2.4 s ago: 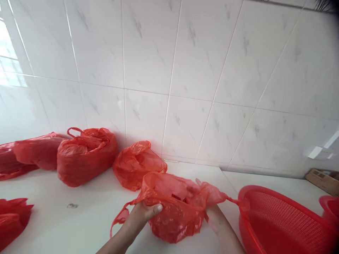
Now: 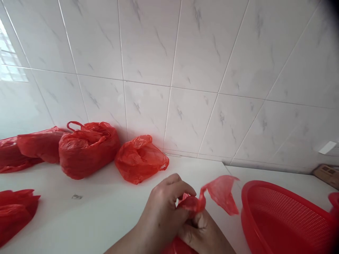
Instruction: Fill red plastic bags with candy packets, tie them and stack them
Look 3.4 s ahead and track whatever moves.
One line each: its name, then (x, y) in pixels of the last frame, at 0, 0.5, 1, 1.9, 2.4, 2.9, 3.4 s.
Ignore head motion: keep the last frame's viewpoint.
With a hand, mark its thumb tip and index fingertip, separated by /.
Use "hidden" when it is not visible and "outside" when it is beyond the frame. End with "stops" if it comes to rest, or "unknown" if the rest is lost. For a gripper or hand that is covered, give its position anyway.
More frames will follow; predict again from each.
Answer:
red plastic bag with long handles: (180, 243) (186, 238) (184, 232) (183, 235) (186, 230) (181, 239) (192, 244)
left hand: (188, 204)/(196, 204) (189, 213)/(186, 212) (176, 189)/(172, 201) (184, 217)/(183, 224) (177, 222)/(175, 231) outside/(149, 242) (190, 249)/(190, 208)
right hand: (170, 224)/(172, 227) (189, 189)/(182, 199) (206, 225)/(189, 211) (193, 208)/(180, 193) (200, 189)/(197, 186) (204, 199)/(202, 196) (210, 198)/(209, 192)

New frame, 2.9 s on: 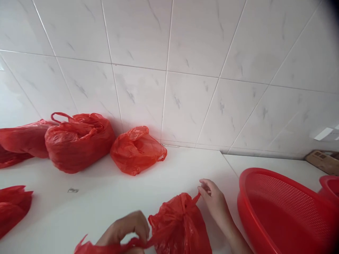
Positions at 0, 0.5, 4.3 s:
red plastic bag with long handles: (180, 226) (192, 231) (21, 209)
bundle of empty red plastic bags: (137, 150) (137, 150) (162, 183)
left hand: (144, 247)/(147, 233) (189, 236)/(189, 198) (146, 193)/(156, 171)
right hand: (202, 187)/(200, 184) (209, 186)/(207, 181) (172, 191)/(171, 194)

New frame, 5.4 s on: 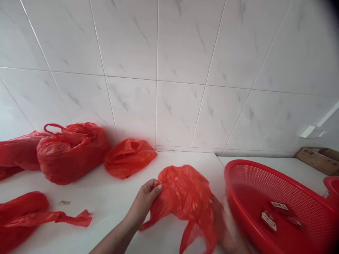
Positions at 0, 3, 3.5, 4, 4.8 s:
red plastic bag: (183, 198) (172, 215) (170, 217) (166, 216) (166, 220)
left hand: (164, 185)/(162, 195) (129, 175)/(129, 177) unknown
right hand: (223, 195)/(199, 189) (198, 247)/(182, 214) (191, 247)/(177, 232) (189, 205)/(185, 197) (225, 228)/(210, 209)

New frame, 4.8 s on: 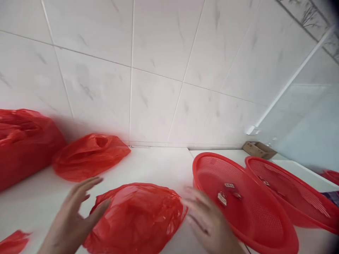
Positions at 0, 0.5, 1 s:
red plastic bag: (137, 219) (148, 218) (150, 222)
handful of red candy packets: (228, 193) (222, 192) (216, 191)
left hand: (109, 199)/(103, 180) (121, 209)/(122, 191) (120, 217)/(120, 203)

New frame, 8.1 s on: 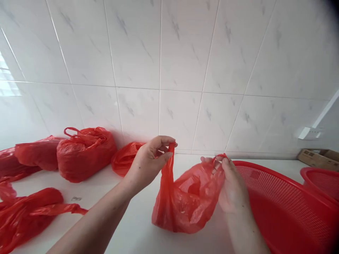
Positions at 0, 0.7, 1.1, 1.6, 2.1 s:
red plastic bag: (185, 201) (189, 216) (187, 214) (186, 215) (185, 208)
left hand: (171, 152)/(174, 143) (191, 188)/(193, 175) (181, 175)/(181, 180) (181, 182)/(181, 184) (165, 230)/(158, 233)
right hand: (223, 156)/(219, 161) (189, 169)/(183, 182) (193, 175)/(177, 178) (189, 179)/(181, 172) (194, 176)/(188, 173)

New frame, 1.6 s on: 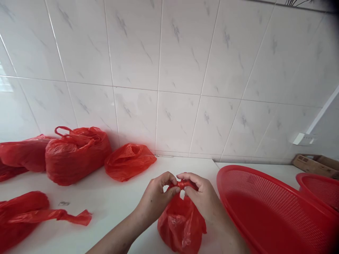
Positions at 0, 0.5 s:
red plastic bag: (181, 224) (180, 216)
left hand: (177, 187)/(176, 190) (158, 241)/(150, 245)
right hand: (185, 184)/(177, 177) (191, 180)/(185, 178)

